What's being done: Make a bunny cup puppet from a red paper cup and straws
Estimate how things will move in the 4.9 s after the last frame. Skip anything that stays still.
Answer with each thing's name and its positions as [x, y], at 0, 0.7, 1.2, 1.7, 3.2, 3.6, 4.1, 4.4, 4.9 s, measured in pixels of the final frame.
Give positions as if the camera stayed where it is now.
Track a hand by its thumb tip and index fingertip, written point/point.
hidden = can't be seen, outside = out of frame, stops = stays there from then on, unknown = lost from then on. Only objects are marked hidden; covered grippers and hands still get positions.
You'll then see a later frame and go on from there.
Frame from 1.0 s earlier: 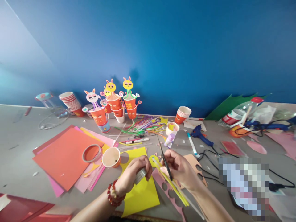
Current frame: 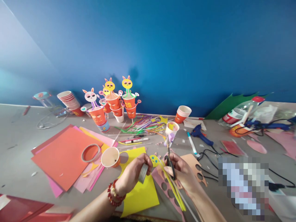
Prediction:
small roll of clear tape: [143, 173] [142, 175] [144, 176] [146, 173] [158, 144] stops
black-handled scissors: [169, 158] [169, 159] [170, 159] [202, 158] [179, 162] [172, 163] [173, 162] [195, 156] [184, 157]
bundle of yellow and white straws: [173, 187] [173, 186] [173, 187] [197, 185] [176, 190] [168, 188] [163, 184] [158, 177] [155, 177]
left hand: [145, 158]/[150, 165] [147, 166]/[153, 167] [145, 162]/[155, 160] [147, 161]/[154, 158] [170, 171]/[167, 166] [165, 161]/[161, 166] [161, 162]/[157, 163] [153, 155]/[150, 156] [153, 154]/[150, 155]
right hand: [163, 168]/[167, 165] [163, 168]/[167, 165] [163, 167]/[168, 165] [190, 163]/[193, 161] [169, 173]/[173, 166] [163, 171]/[168, 167] [167, 166]/[172, 164] [192, 160]/[195, 164] [187, 163]/[190, 164]

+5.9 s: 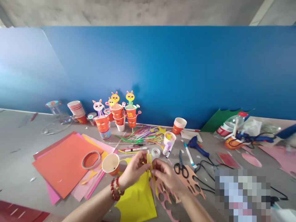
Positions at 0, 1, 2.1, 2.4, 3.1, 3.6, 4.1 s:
bundle of yellow and white straws: [152, 174] [150, 180] [151, 185] [154, 182] [156, 173] [158, 172] [159, 172]
left hand: [151, 164]/[150, 157] [151, 166]/[152, 167] [156, 173]/[151, 174] [159, 184]/[156, 188] [160, 191]/[161, 192] [159, 178]/[157, 181] [110, 169]/[105, 145]
right hand: [150, 169]/[154, 172] [150, 169]/[152, 176] [152, 165]/[154, 168] [158, 161]/[161, 165] [157, 161]/[158, 167] [157, 162]/[158, 166] [158, 163]/[159, 165]

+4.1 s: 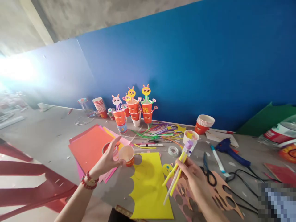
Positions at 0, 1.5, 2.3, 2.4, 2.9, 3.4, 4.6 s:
bundle of yellow and white straws: [177, 171] [186, 173] [181, 176] [181, 178] [182, 177] [185, 181] [184, 188]
red paper cup: [127, 155] [166, 176] [165, 178] [164, 177] [164, 175] [164, 176] [162, 174]
left hand: [126, 159]/[122, 136] [166, 192]/[169, 164] [164, 193]/[168, 167] [164, 192]/[168, 166] [164, 190]/[167, 164] [164, 190]/[167, 165] [165, 188]/[167, 163]
right hand: [177, 160]/[177, 163] [184, 174]/[182, 171] [179, 176]/[176, 174] [180, 179]/[177, 176] [182, 177]/[180, 175] [177, 178]/[173, 177] [169, 178]/[169, 181]

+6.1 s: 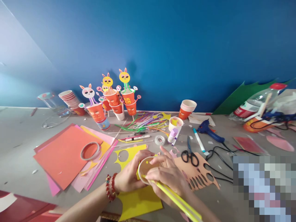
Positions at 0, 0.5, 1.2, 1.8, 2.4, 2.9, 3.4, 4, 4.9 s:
bundle of yellow and white straws: [175, 197] [173, 198] [171, 192] [171, 185] [170, 184] [165, 168] [159, 159] [161, 157] [157, 157]
red paper cup: [146, 170] [146, 170] [146, 169] [147, 167] [149, 167] [149, 167] [152, 175] [150, 179] [147, 180]
left hand: [153, 186]/[153, 158] [153, 186]/[153, 157] [154, 186]/[153, 157] [155, 183]/[155, 157] [153, 178]/[155, 157] [154, 185]/[153, 154] [154, 196]/[154, 159] [151, 196]/[154, 169] [148, 196]/[150, 170]
right hand: [153, 175]/[148, 181] [153, 176]/[150, 184] [150, 173]/[146, 181] [150, 171]/[148, 175] [150, 170]/[148, 174] [156, 172]/[151, 157] [157, 165]/[153, 166] [159, 174]/[151, 163] [152, 171]/[150, 168]

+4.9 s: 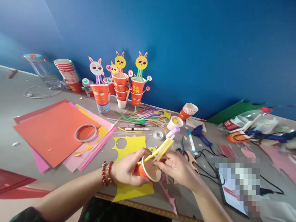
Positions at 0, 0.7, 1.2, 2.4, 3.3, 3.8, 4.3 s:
bundle of yellow and white straws: [161, 150] [164, 159] [162, 157] [163, 153] [162, 154] [164, 158] [160, 149]
red paper cup: [148, 169] [147, 168] [148, 167] [146, 169] [146, 166] [144, 163] [147, 161]
left hand: [149, 183]/[153, 161] [149, 182]/[153, 159] [149, 184]/[151, 157] [144, 183]/[150, 151] [145, 183]/[149, 149] [145, 180]/[149, 147] [148, 176]/[149, 146]
right hand: [155, 162]/[151, 159] [154, 165]/[149, 164] [151, 165]/[148, 166] [154, 171]/[147, 171] [154, 167]/[152, 167] [151, 166]/[156, 165] [154, 159]/[155, 149]

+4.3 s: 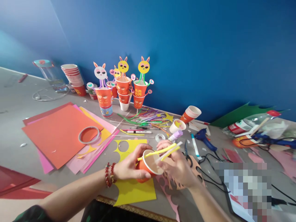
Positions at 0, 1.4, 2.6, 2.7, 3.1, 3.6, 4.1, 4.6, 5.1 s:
bundle of yellow and white straws: [163, 153] [163, 146] [147, 140] [147, 141] [149, 145] [159, 167] [159, 163] [154, 157] [156, 166]
red paper cup: [149, 165] [156, 164] [142, 156] [141, 156] [144, 158] [152, 176] [151, 174] [147, 163] [151, 168]
left hand: [151, 181]/[152, 150] [147, 166]/[148, 152] [139, 155]/[142, 140] [139, 154]/[143, 141] [142, 171]/[146, 145] [154, 199]/[161, 160] [152, 198]/[157, 159] [149, 179]/[152, 150] [153, 183]/[160, 156]
right hand: [157, 164]/[157, 153] [156, 166]/[156, 149] [161, 161]/[161, 170] [161, 160]/[162, 169] [161, 167]/[163, 170] [157, 181]/[156, 175] [155, 178]/[154, 172] [159, 175]/[151, 172] [156, 178]/[153, 183]

